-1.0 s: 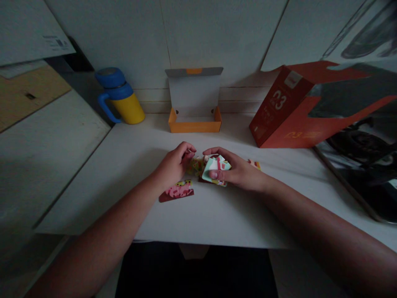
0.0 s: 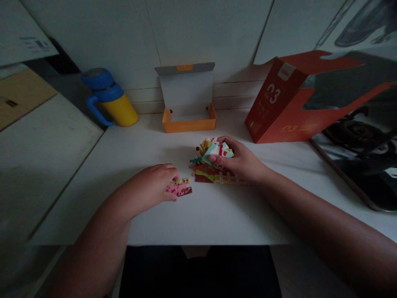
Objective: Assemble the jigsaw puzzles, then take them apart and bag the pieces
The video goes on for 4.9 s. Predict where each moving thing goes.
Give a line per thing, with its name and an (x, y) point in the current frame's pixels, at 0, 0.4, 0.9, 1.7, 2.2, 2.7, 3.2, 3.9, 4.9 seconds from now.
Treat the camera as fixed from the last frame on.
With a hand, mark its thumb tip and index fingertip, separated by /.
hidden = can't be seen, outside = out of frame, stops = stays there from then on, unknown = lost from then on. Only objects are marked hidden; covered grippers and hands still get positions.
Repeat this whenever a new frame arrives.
stack of jigsaw pieces: (217, 153) (216, 154) (215, 163) (216, 158) (212, 157) (207, 162) (208, 163) (219, 150) (209, 165)
pink and brown jigsaw piece: (179, 188) (179, 189) (185, 176) (189, 162) hidden hidden hidden hidden hidden
left hand: (176, 195)/(177, 186) (176, 196)/(175, 184) (192, 174)/(183, 171) (189, 159)/(183, 154) (199, 165)/(202, 154) (198, 164)/(203, 151) (203, 164)/(206, 147) (197, 170)/(193, 160) (197, 165)/(197, 153)
right hand: (210, 158)/(213, 147) (210, 160)/(214, 149) (209, 172)/(208, 159) (211, 161)/(210, 152) (206, 168)/(211, 149) (201, 176)/(203, 152) (200, 181)/(199, 155) (208, 159)/(214, 138) (201, 183)/(202, 150)

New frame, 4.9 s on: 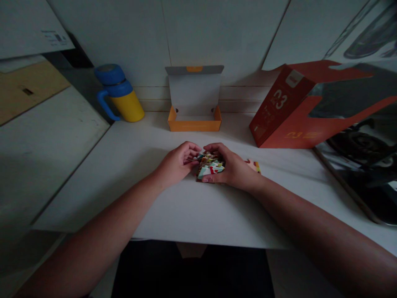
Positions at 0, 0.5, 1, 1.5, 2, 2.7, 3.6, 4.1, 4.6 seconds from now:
stack of jigsaw pieces: (212, 165) (214, 157) (228, 145) (238, 138) (235, 141) (230, 144) (226, 150) (218, 157) (215, 161)
brown jigsaw piece with yellow stripe: (207, 177) (207, 177) (207, 177) (201, 177) (197, 176) (205, 182) (198, 161) (199, 157) (202, 156)
white fence jigsaw piece: (226, 178) (226, 178) (226, 178) (226, 178) (218, 178) (213, 193) stops
fence corner jigsaw piece: hidden hidden (244, 179) (244, 179) (239, 179) (231, 192) stops
left hand: (200, 164)/(200, 153) (208, 165)/(209, 148) (207, 170)/(206, 150) (198, 186)/(197, 172) (200, 181)/(192, 173) (210, 193)/(206, 176) (203, 165)/(196, 160) (204, 165)/(206, 152) (202, 160)/(205, 153)
right hand: (203, 182)/(206, 149) (206, 171)/(209, 147) (215, 154)/(224, 133) (227, 140)/(234, 130) (223, 144)/(230, 134) (219, 148)/(224, 137) (218, 154)/(218, 142) (211, 168)/(214, 150) (207, 176)/(212, 152)

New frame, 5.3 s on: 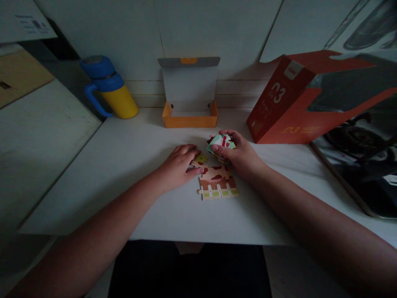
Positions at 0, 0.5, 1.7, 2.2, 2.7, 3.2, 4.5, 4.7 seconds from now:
stack of jigsaw pieces: (221, 144) (214, 153) (213, 147) (211, 149) (215, 147) (223, 140) stops
cow head jigsaw piece: (199, 160) (191, 154) hidden hidden hidden hidden hidden hidden
white fence jigsaw piece: (210, 191) (210, 191) (210, 191) (210, 191) (210, 191) (211, 190) (197, 164) (190, 160)
left hand: (202, 169)/(202, 154) (194, 161)/(187, 152) (202, 149)/(204, 139) (211, 160)/(214, 145) (210, 167)/(205, 139) (218, 209)/(221, 177) (196, 168)/(199, 163) (195, 161)/(196, 159)
right hand: (213, 146)/(220, 135) (206, 165)/(211, 142) (202, 161)/(210, 136) (201, 164)/(205, 137) (206, 160)/(209, 136) (210, 150)/(221, 130) stops

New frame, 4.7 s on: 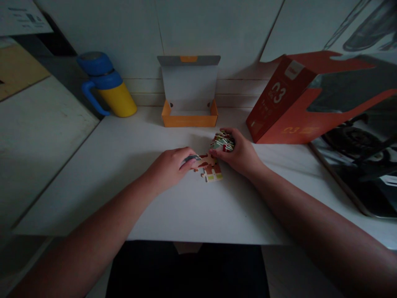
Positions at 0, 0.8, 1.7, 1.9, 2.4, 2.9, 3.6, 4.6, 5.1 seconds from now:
fence corner jigsaw piece: (213, 173) (213, 173) (213, 173) (213, 173) (213, 173) (213, 167) (215, 191) (215, 189) (220, 192)
left hand: (194, 160)/(196, 159) (197, 171)/(198, 161) (187, 162)/(200, 153) (191, 167)/(205, 160) (213, 193)/(213, 167) (203, 171)/(209, 166) (212, 184)/(211, 173) (219, 200)/(217, 178) (214, 197)/(227, 185)

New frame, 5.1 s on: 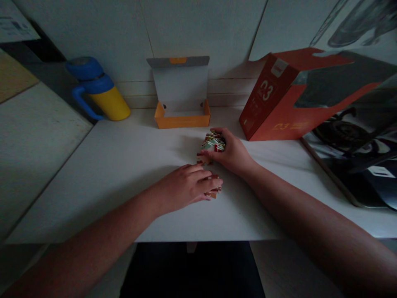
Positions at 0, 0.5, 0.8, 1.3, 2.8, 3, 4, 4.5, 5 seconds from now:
stack of jigsaw pieces: (214, 142) (214, 141) (220, 137) (214, 144) (214, 143) (215, 143) (213, 146) (208, 153) (203, 158)
fence corner jigsaw piece: (213, 191) (213, 177) hidden hidden hidden hidden hidden hidden hidden
cow rump jigsaw piece: (205, 159) (205, 159) (205, 159) (205, 159) (189, 150) (191, 152) (190, 156) (187, 153) (185, 150)
left hand: (209, 197)/(220, 184) (209, 188)/(219, 181) (202, 177)/(215, 171) (182, 159)/(191, 152) (183, 152)/(187, 147) (184, 156)/(191, 151) (179, 157)/(192, 153) (187, 155)/(188, 146) (188, 154)/(190, 147)
right hand: (201, 153)/(211, 132) (202, 151)/(212, 131) (206, 145)/(216, 128) (206, 144)/(205, 142) (203, 152)/(209, 132) (204, 150)/(210, 132) (202, 155)/(206, 136) (200, 169)/(203, 142) (199, 180)/(194, 147)

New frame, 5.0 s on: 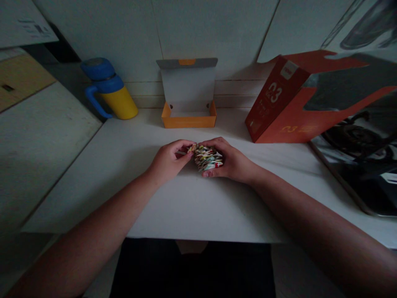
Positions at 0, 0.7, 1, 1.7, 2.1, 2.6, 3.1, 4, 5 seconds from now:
stack of jigsaw pieces: (209, 158) (210, 157) (210, 155) (210, 156) (210, 157) (211, 158) (212, 152) stops
left hand: (194, 153)/(196, 147) (195, 157)/(198, 141) (201, 158)/(201, 141) (209, 174)/(204, 141) (207, 172)/(206, 145) (202, 175)/(204, 145) (204, 175)/(202, 144) (196, 164)/(200, 154) (195, 175)/(196, 176)
right hand: (204, 180)/(200, 147) (204, 176)/(205, 146) (201, 175)/(204, 143) (203, 173)/(203, 141) (206, 184)/(202, 140) (208, 178)/(206, 135) (205, 170)/(208, 134) (207, 168)/(207, 137) (206, 167)/(209, 136)

